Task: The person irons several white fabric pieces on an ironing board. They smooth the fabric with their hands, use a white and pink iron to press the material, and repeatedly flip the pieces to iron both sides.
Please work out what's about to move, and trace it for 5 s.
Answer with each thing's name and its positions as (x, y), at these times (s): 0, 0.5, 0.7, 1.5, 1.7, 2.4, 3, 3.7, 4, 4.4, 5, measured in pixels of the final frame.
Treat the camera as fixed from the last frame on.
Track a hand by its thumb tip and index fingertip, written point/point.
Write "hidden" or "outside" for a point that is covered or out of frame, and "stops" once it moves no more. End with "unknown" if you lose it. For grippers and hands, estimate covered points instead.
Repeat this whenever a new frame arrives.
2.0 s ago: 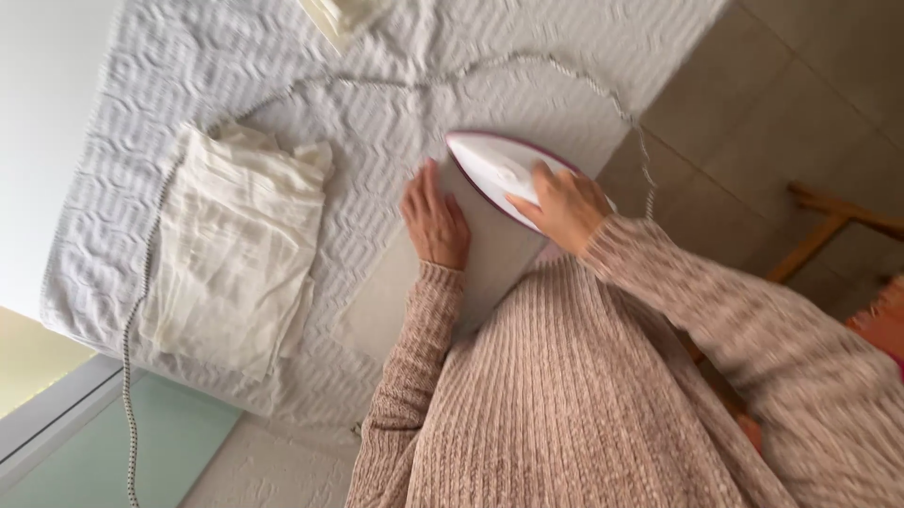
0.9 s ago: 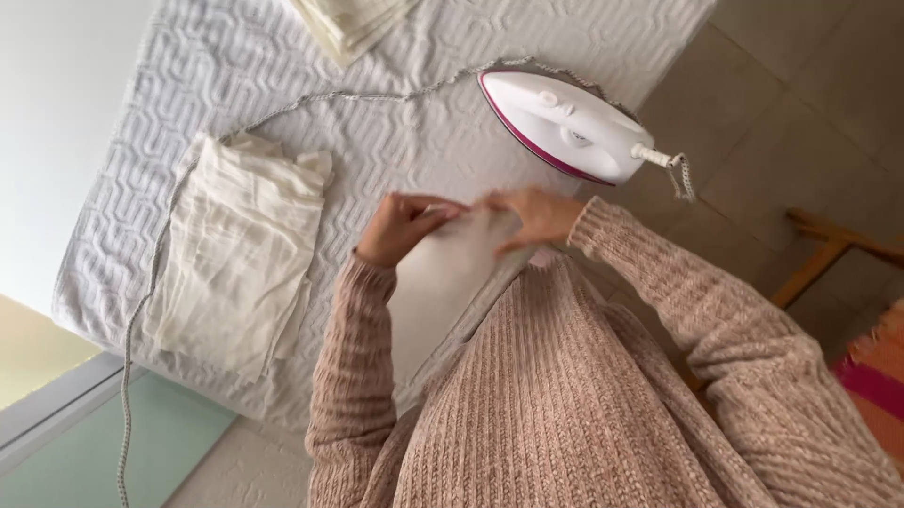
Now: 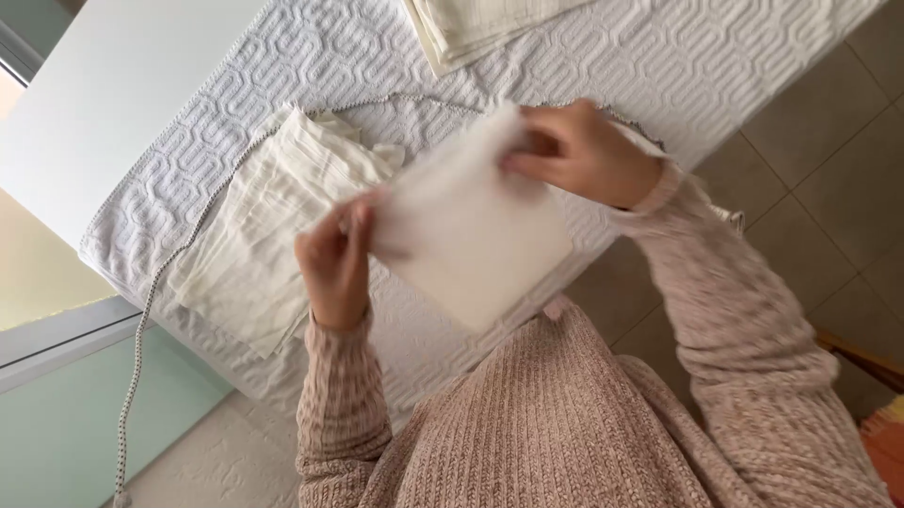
white and pink iron: (638, 141) (638, 141) (638, 141) (638, 141) (638, 141) (638, 141) (638, 141) (625, 207) (632, 265) (617, 271) (610, 274)
white fabric piece: (473, 226) (446, 202) (444, 186) (467, 229) (470, 230) (472, 229) (459, 235) (466, 235) (468, 239) (468, 236) (472, 231)
left hand: (369, 207)/(378, 195) (353, 158)/(320, 137) (448, 259)/(446, 283) (481, 327)/(483, 326) (483, 326)/(484, 320) (489, 329)/(532, 298) (564, 328)/(556, 298) (565, 325)/(554, 290) (562, 324)/(553, 294) (530, 327)/(529, 305) (492, 323)/(485, 319)
right hand: (505, 168)/(507, 160) (447, 126)/(446, 73) (513, 237)/(516, 230) (558, 282)/(559, 281) (558, 283)/(560, 277) (565, 272)/(571, 271) (556, 278)/(562, 266) (627, 211)/(649, 198) (625, 292)/(649, 263) (608, 302)/(631, 275) (603, 306)/(627, 278)

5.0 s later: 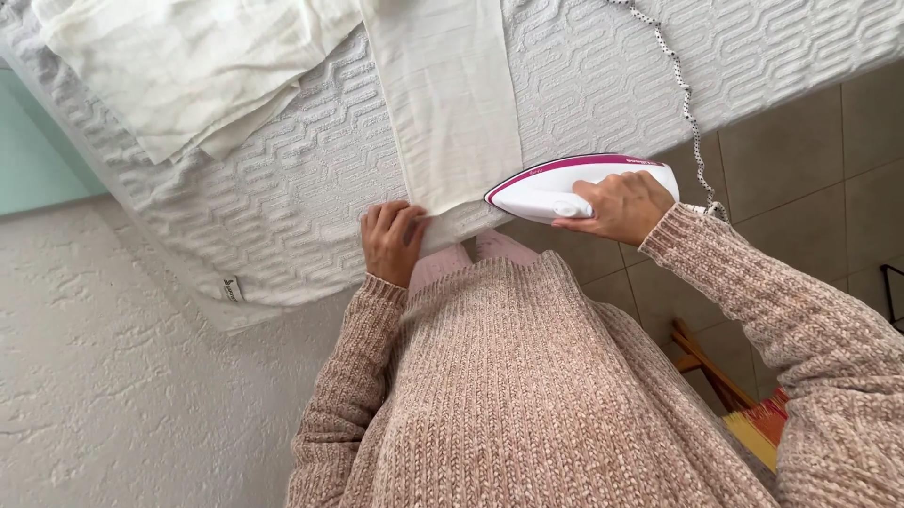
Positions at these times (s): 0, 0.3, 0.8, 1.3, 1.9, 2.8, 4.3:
white and pink iron: (579, 189) (578, 189) (567, 188) (549, 189) (510, 204) (500, 212) (632, 112)
white fabric piece: (446, 87) (446, 91) (446, 93) (450, 93) (461, 90) (461, 90) (433, 68)
left hand: (429, 217)/(424, 210) (420, 214)/(411, 216) (420, 216)/(410, 218) (420, 215)/(411, 217) (404, 214)/(395, 200) (391, 215)/(396, 209) (427, 205)/(399, 204)
right hand: (558, 223)/(591, 202) (557, 222)/(590, 200) (549, 221)/(578, 199) (529, 227)/(557, 201) (489, 243)/(516, 221) (477, 244)/(507, 226) outside

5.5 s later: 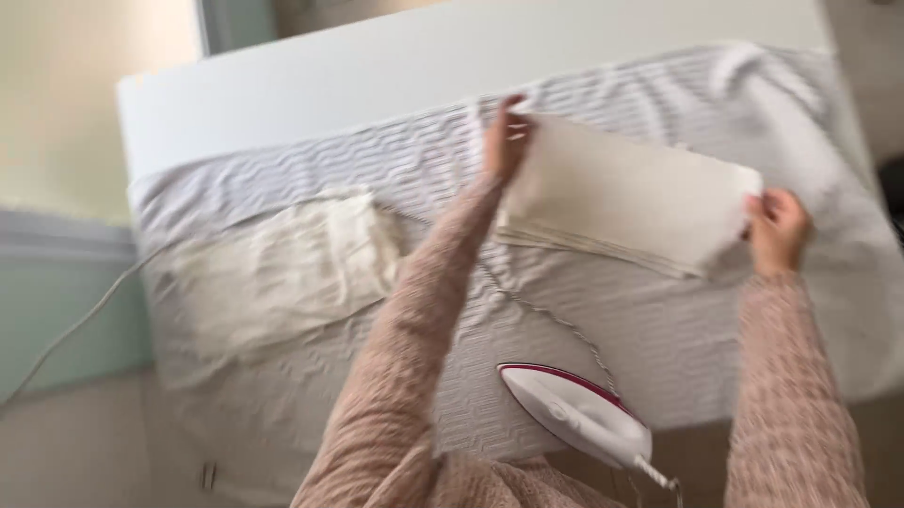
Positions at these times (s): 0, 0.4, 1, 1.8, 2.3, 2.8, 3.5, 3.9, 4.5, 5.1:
white and pink iron: (579, 413) (579, 413) (579, 413) (579, 413) (579, 413) (579, 413) (579, 413) (563, 474) outside (468, 483)
white fabric piece: (629, 195) (527, 315) stops
white fabric piece: (282, 271) (286, 308) (283, 291) (377, 498) (366, 482) (337, 495) outside outside outside outside
left hand: (533, 118)/(520, 90) (329, 245)/(324, 235) (257, 320)/(255, 302) outside outside (399, 492)/(403, 466) outside/(443, 470) (446, 429)/(443, 402) (440, 448)/(430, 437) outside/(355, 485)
right hand: (744, 201)/(764, 192) (564, 200)/(576, 174) (294, 310)/(290, 285) (443, 471)/(445, 458) (453, 420)/(449, 407) (451, 493)/(467, 485) outside outside/(570, 494) outside outside

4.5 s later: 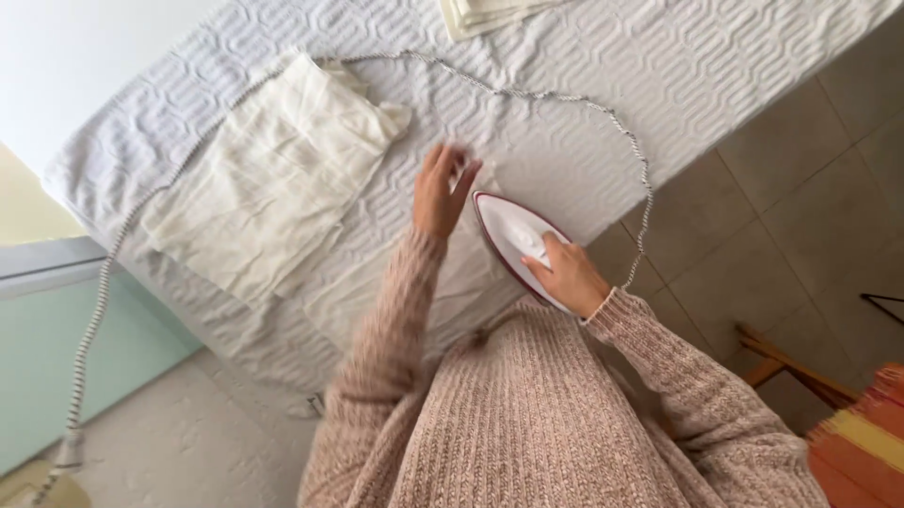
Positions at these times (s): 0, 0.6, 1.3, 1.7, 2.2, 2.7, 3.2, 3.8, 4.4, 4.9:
white and pink iron: (525, 248) (519, 222) (518, 218) (578, 151) (573, 148) (570, 148) (571, 150) (568, 147) (541, 243) (501, 226)
left hand: (481, 164)/(468, 160) (324, 245)/(416, 196) (313, 247)/(357, 185) (337, 257)/(366, 290) (324, 250)/(373, 306) (288, 266)/(357, 188) (270, 268)/(320, 189) (266, 280)/(296, 198) (433, 230)/(410, 204) (428, 241)/(409, 241)
right hand: (521, 262)/(540, 249) (513, 224)/(532, 227) (514, 221)/(532, 225) (564, 146)/(598, 148) (566, 141)/(595, 142) (565, 141)/(592, 141) (564, 144)/(592, 144) (560, 135)/(594, 144) (523, 254)/(547, 247) (488, 234)/(510, 228)

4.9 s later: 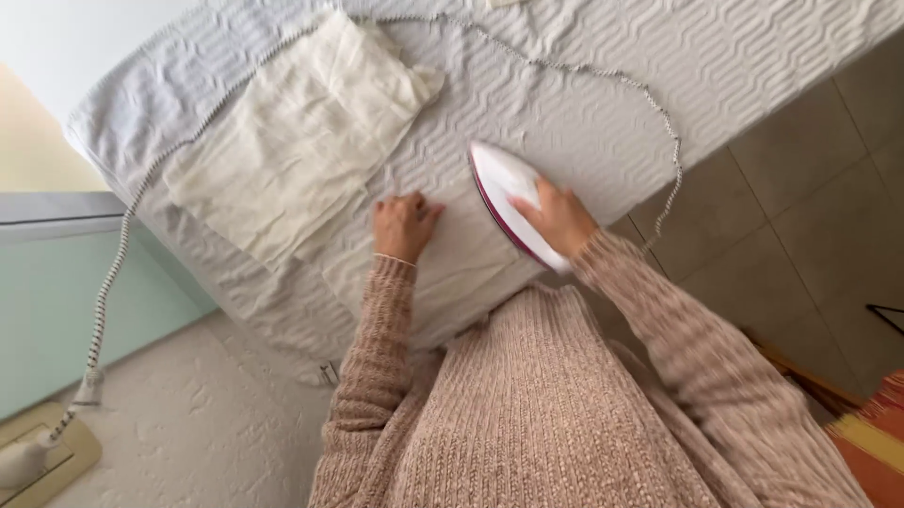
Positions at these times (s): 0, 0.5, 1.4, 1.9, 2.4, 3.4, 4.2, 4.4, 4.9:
white and pink iron: (517, 202) (506, 224) (431, 271) (369, 322) (332, 313) (352, 344) (355, 305) (368, 265) (462, 227)
white fabric piece: (445, 247) (432, 252) (421, 257) (426, 247) stops
left hand: (442, 209)/(421, 208) (358, 270)/(340, 285) (320, 284)/(314, 293) (282, 318)/(274, 311) (293, 351)/(279, 348) (227, 408)/(220, 405) (276, 328)/(245, 305) (311, 298)/(281, 272) (370, 283)/(342, 257)
right hand: (506, 201)/(528, 198) (496, 223)/(522, 216) (409, 275)/(440, 265) (344, 334)/(379, 315) (321, 328)/(341, 300) (334, 367)/(353, 343) (330, 321)/(361, 297) (351, 274)/(385, 251) (453, 224)/(485, 215)

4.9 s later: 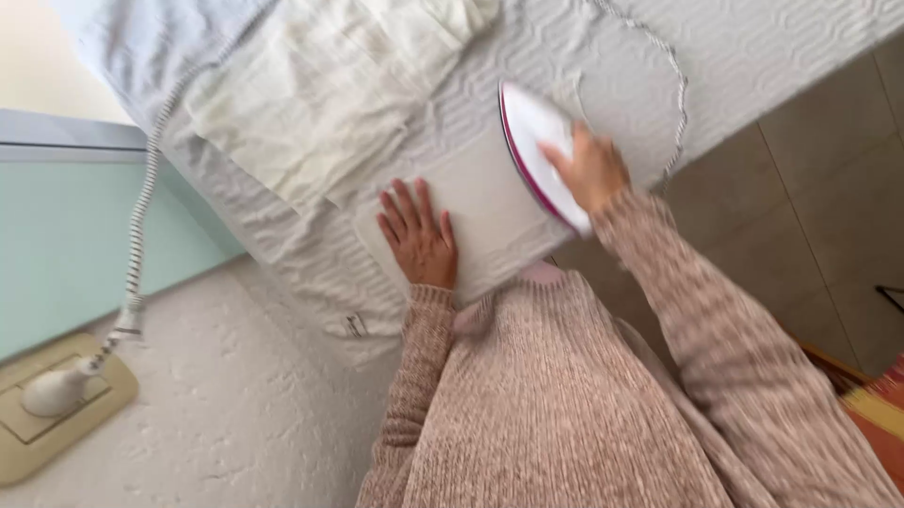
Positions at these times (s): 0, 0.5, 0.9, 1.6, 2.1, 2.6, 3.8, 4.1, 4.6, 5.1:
white and pink iron: (544, 155) (636, 124) (730, 32) (775, 41) (775, 41) (775, 41) (775, 41) (775, 41) (746, 35) (716, 208)
white fabric piece: (473, 198) (473, 198) (473, 198) (509, 195) (504, 193) (497, 188) (493, 193) (484, 196) (481, 184) (476, 178)
left hand: (447, 209)/(421, 179) (457, 196)/(429, 168) (428, 180)/(418, 165) (612, 86)/(618, 67) (619, 93)/(624, 79) (630, 73)/(630, 69) (625, 59)/(618, 71) (659, 130)/(628, 65) (649, 158)/(617, 63) (652, 148)/(620, 55)
right hand: (544, 147)/(572, 141) (634, 114)/(664, 112) (730, 5)/outside (630, 158)/(651, 138) (608, 114)/(638, 75) (633, 171)/(653, 161) (649, 171)/(645, 166) (641, 172)/(636, 170) (727, 30)/outside (713, 215)/(720, 208)

